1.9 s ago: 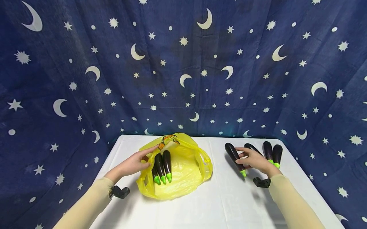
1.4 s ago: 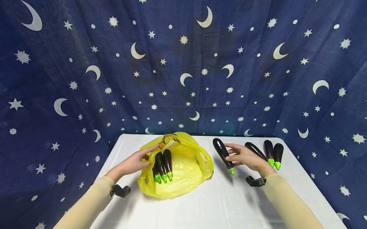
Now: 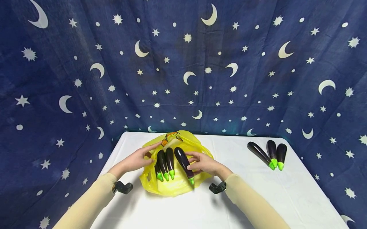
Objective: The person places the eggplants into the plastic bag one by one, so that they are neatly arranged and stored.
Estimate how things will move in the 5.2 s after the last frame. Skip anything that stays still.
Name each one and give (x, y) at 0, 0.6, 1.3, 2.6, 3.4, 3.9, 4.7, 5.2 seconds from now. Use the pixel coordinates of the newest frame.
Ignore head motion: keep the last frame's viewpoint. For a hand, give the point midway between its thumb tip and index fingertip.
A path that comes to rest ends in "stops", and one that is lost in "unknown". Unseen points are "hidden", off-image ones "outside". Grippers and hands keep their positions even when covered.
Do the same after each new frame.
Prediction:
dark purple eggplant with green stem: (184, 164) (178, 159) (177, 160) stops
right hand: (187, 161) (180, 155) (178, 157) (178, 159) (199, 169) (233, 162) (266, 153) (266, 151)

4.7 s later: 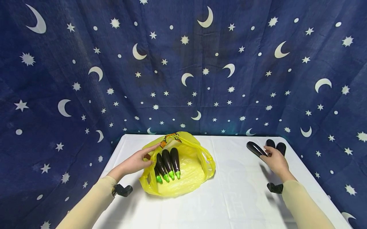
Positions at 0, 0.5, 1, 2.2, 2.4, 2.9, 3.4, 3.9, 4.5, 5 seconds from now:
dark purple eggplant with green stem: (259, 152) (258, 152) (257, 151) (250, 157) (250, 157) (249, 157) (244, 155) (232, 152) (213, 154) (194, 163)
right hand: (265, 152) (265, 150) (264, 152) (256, 155) (255, 155) (254, 155) (248, 153) (237, 150) (218, 152) (197, 160)

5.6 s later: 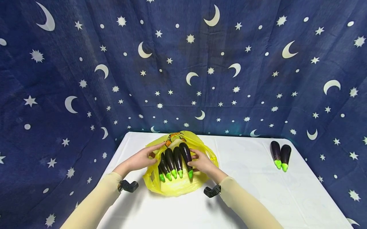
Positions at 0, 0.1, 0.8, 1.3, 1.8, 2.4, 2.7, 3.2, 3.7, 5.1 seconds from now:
right hand: (189, 158) (189, 157) (187, 154) (186, 154) (186, 154) (186, 158) (186, 159) (197, 159) (232, 149) (290, 159)

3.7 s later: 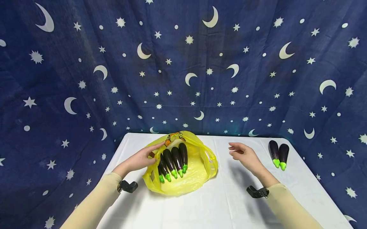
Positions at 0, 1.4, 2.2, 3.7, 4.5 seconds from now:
dark purple eggplant with green stem: (283, 156) (283, 154) (283, 153) hidden (285, 171)
right hand: (231, 148) (289, 158) (286, 162) unknown

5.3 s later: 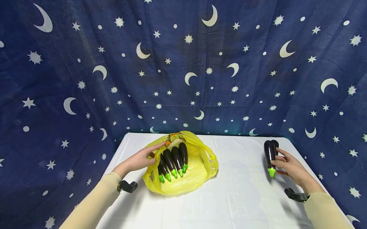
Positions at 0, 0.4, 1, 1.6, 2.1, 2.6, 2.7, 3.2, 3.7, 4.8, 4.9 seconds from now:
dark purple eggplant with green stem: (270, 157) (245, 153) (212, 158) (190, 161) (188, 157) (190, 156) stops
right hand: (276, 156) (250, 151) (217, 156) (192, 159) (189, 154) (192, 152) (193, 153) (194, 153) (193, 153) (196, 166) (200, 166)

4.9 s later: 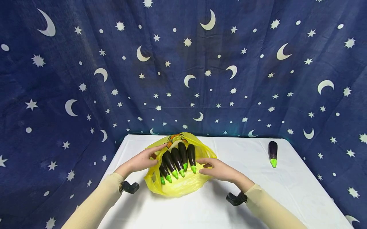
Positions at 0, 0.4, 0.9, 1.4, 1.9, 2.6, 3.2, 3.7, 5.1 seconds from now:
dark purple eggplant with green stem: (273, 153) (273, 153) (273, 153) (273, 153) (272, 152) (259, 154) (250, 160) stops
right hand: (199, 167) (227, 155) (258, 151) (280, 158) (279, 158) (269, 161) (259, 166) (254, 160) (252, 161)

